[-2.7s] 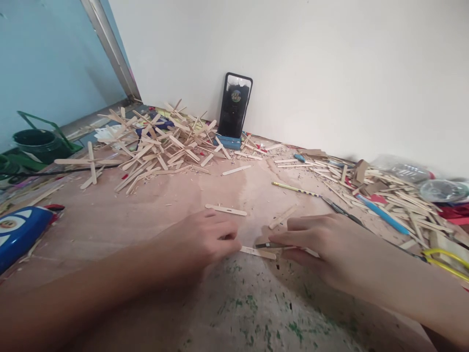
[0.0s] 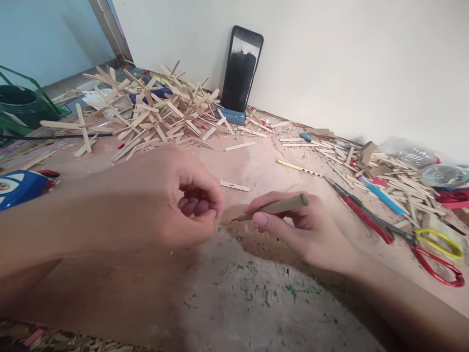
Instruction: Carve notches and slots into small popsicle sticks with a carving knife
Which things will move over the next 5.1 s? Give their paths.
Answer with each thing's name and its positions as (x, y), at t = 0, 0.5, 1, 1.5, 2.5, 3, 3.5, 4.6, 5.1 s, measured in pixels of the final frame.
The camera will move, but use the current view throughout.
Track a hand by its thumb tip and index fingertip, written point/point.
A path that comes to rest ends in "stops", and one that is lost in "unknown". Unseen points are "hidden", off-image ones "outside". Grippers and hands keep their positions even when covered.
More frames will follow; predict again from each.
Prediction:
wood-handled carving knife: (271, 208) (267, 210) (282, 198) (276, 197) (278, 201) (274, 203) (269, 203) (279, 194) (277, 198)
right hand: (247, 216)/(240, 223) (241, 220)/(237, 225) (245, 205)/(246, 215) (243, 207)/(244, 217) (242, 212)/(241, 220) (238, 211)/(241, 222) (234, 212)/(242, 223) (242, 206)/(244, 218) (238, 210)/(240, 220)

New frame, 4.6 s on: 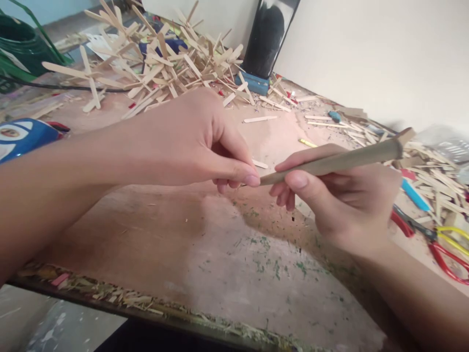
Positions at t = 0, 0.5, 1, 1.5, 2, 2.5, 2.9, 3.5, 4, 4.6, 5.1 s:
wood-handled carving knife: (321, 167) (318, 172) (330, 190) (317, 193) (326, 187) (308, 188) (325, 189) (295, 183) (301, 172) (307, 205) (298, 206)
small popsicle stick: hidden hidden hidden hidden hidden (237, 190) (237, 188) (237, 189) (241, 183) (245, 209) (246, 210)
left hand: (255, 178)/(235, 191) (257, 177)/(238, 191) (260, 176)/(240, 188) (258, 177)/(239, 186) (260, 173)/(236, 186) (256, 178)/(237, 187) (256, 176)/(238, 188) (257, 172)/(237, 185) (242, 162)/(233, 174) (234, 192)/(227, 198) (232, 192)/(229, 199)
right hand: (271, 179)/(272, 192) (266, 183)/(266, 194) (266, 192)/(270, 197) (258, 199)/(256, 198) (263, 192)/(263, 196) (261, 191)/(255, 202) (267, 192)/(267, 196) (255, 194)/(254, 200) (274, 177)/(269, 173) (291, 214)/(277, 200) (289, 209)/(274, 200)

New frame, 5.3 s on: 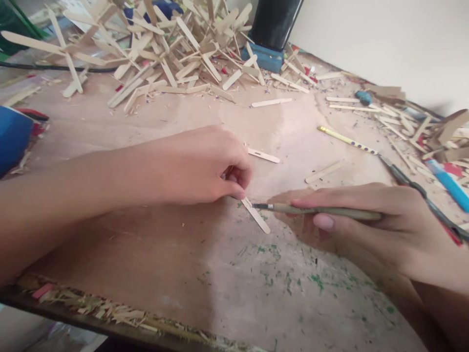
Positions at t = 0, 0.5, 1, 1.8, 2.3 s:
wood-handled carving knife: (317, 210) (314, 210) (300, 218) (290, 226) (286, 220)
right hand: (305, 217)/(288, 207) (305, 217)/(284, 206) (320, 226)/(282, 221) (339, 263)/(274, 232) (335, 249)/(280, 229)

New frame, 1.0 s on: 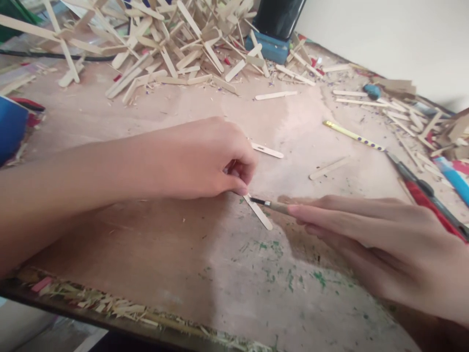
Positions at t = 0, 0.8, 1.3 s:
wood-handled carving knife: (304, 215) (294, 223) (290, 217)
right hand: (325, 223)/(287, 217) (344, 261)/(278, 228) (340, 247)/(284, 226)

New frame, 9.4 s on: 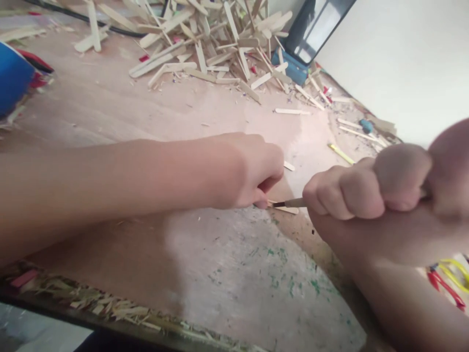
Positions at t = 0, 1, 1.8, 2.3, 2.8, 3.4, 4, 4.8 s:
wood-handled carving knife: (302, 202) (373, 195) (353, 197) (359, 209) (370, 217) (331, 219) (329, 202) (329, 202)
left hand: (252, 198)/(251, 198) (266, 201)/(243, 201) (253, 198)/(249, 201) (251, 199)/(249, 199) (254, 191)/(249, 197) (231, 211)/(259, 211) (240, 217)/(255, 209) (237, 224)/(244, 222)

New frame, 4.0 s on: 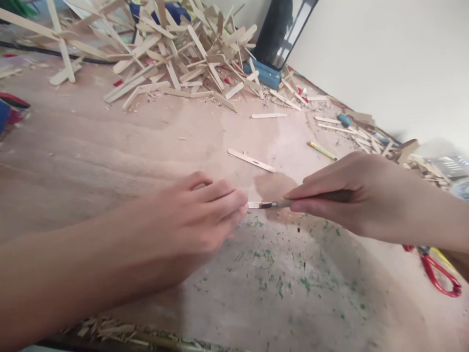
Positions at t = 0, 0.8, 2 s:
wood-handled carving knife: (302, 199) (303, 200) (342, 178)
left hand: (223, 223)/(240, 213) (219, 230)/(230, 227) unknown
right hand: (282, 209)/(292, 226) (291, 216)/(287, 195) (307, 168)/(314, 193)

